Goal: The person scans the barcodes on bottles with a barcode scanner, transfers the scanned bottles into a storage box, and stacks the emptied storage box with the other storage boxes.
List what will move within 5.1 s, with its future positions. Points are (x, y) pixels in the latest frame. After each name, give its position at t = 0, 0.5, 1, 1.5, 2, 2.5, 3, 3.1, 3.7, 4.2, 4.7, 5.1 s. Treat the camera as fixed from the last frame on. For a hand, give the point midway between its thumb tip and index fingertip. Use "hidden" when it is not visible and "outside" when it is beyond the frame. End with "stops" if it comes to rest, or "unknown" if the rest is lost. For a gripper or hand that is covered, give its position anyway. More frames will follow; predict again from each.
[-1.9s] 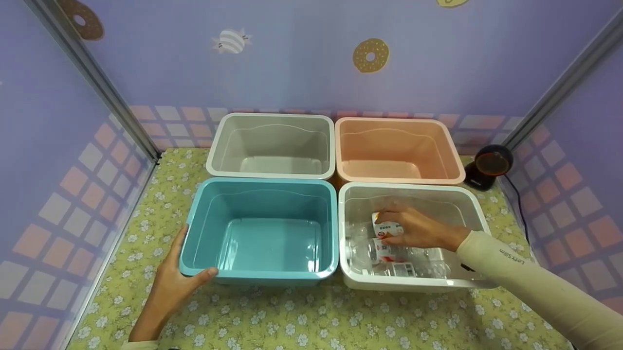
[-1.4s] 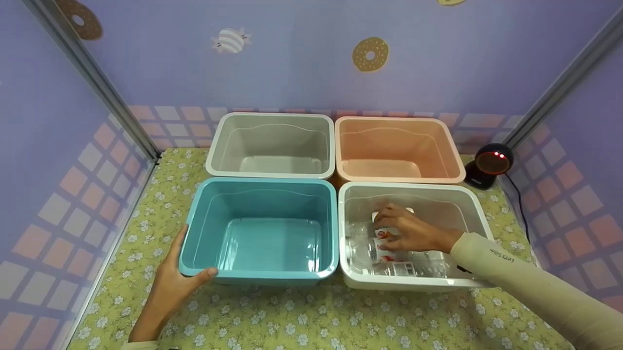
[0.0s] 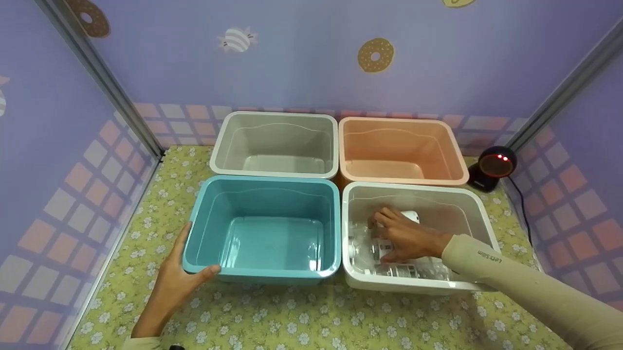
clear water bottle with red and white label: (397, 251) (397, 250) (396, 250) (397, 248) (399, 239) (403, 231) (410, 227) (412, 226) (422, 216) (434, 205) (444, 195) (449, 189)
right hand: (372, 249) (373, 245) (374, 245) (376, 242) (378, 234) (384, 225) (391, 219) (393, 218) (404, 210) (418, 198) (434, 185) (439, 178)

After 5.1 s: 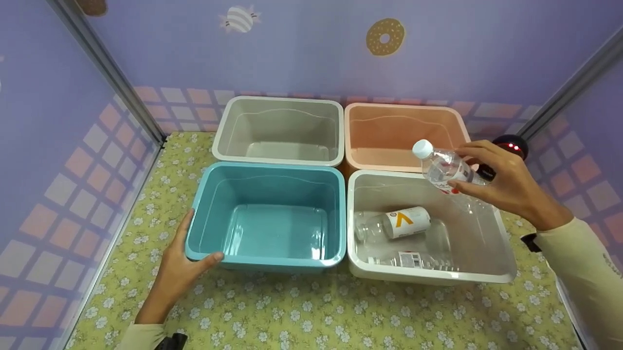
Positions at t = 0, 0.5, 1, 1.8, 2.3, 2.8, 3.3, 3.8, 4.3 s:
clear water bottle with red and white label: (459, 178) (469, 171) (476, 168) (490, 162) (495, 163) (500, 164) (504, 164) (505, 168) (506, 173)
right hand: (449, 167) (460, 160) (466, 156) (483, 149) (488, 149) (495, 148) (502, 150) (505, 154) (504, 159)

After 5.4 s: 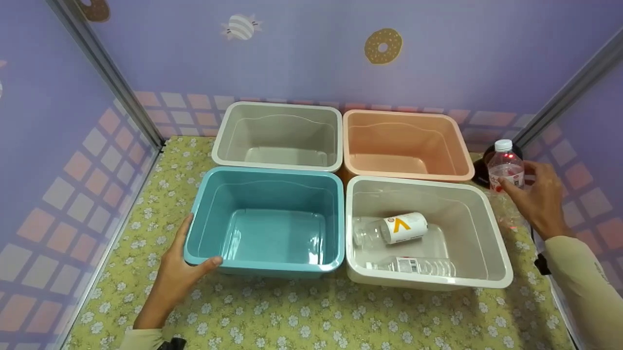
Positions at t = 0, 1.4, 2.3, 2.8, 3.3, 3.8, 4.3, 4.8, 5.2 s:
clear water bottle with red and white label: (507, 183) (510, 183) (509, 171) (504, 166) (500, 163) (495, 161) (490, 161) (485, 159) (475, 157)
right hand: (506, 169) (513, 169) (511, 157) (504, 152) (498, 149) (490, 147) (483, 148) (477, 147) (466, 145)

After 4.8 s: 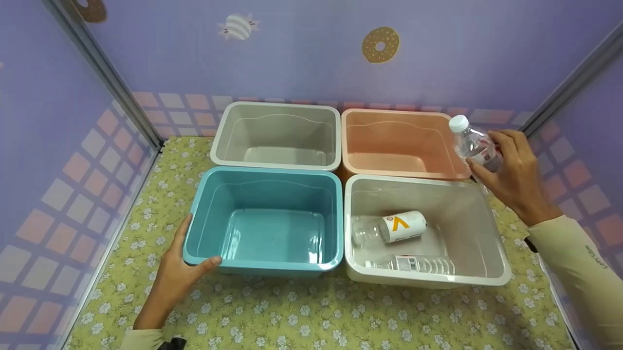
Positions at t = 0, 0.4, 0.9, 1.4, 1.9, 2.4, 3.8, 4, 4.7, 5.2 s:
clear water bottle with red and white label: (483, 157) (473, 155) (464, 153) (453, 152) (445, 151) (436, 149) (411, 144) (408, 144) (397, 144) (386, 143)
right hand: (474, 145) (463, 143) (454, 143) (443, 143) (437, 142) (427, 142) (401, 137) (398, 137) (386, 137) (375, 136)

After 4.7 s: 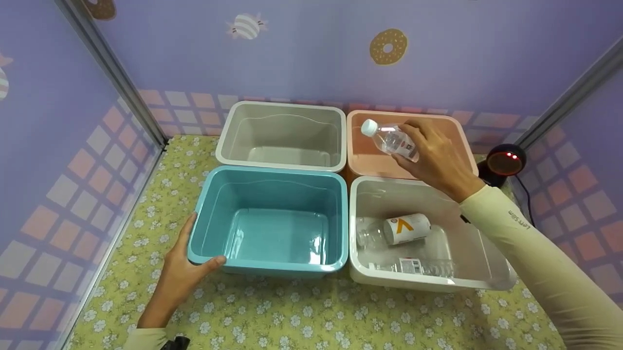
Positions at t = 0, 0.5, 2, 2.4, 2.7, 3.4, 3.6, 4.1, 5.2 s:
clear water bottle with red and white label: (404, 146) (393, 145) (355, 141) (341, 142) (331, 143) (320, 143) (317, 142) (306, 143) (290, 151)
right hand: (392, 139) (381, 138) (343, 133) (330, 136) (319, 137) (303, 141) (300, 140) (288, 142) (272, 150)

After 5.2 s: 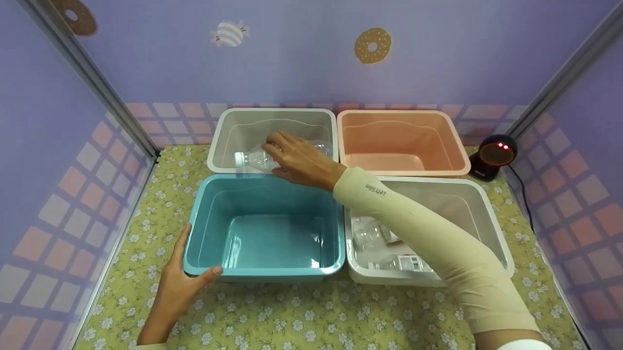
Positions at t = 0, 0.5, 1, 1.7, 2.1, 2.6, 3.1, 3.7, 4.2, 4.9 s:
right hand: (263, 155) (264, 153) (267, 152) (282, 155) (294, 158) (309, 161) (322, 166) (345, 181) (359, 196) (369, 211)

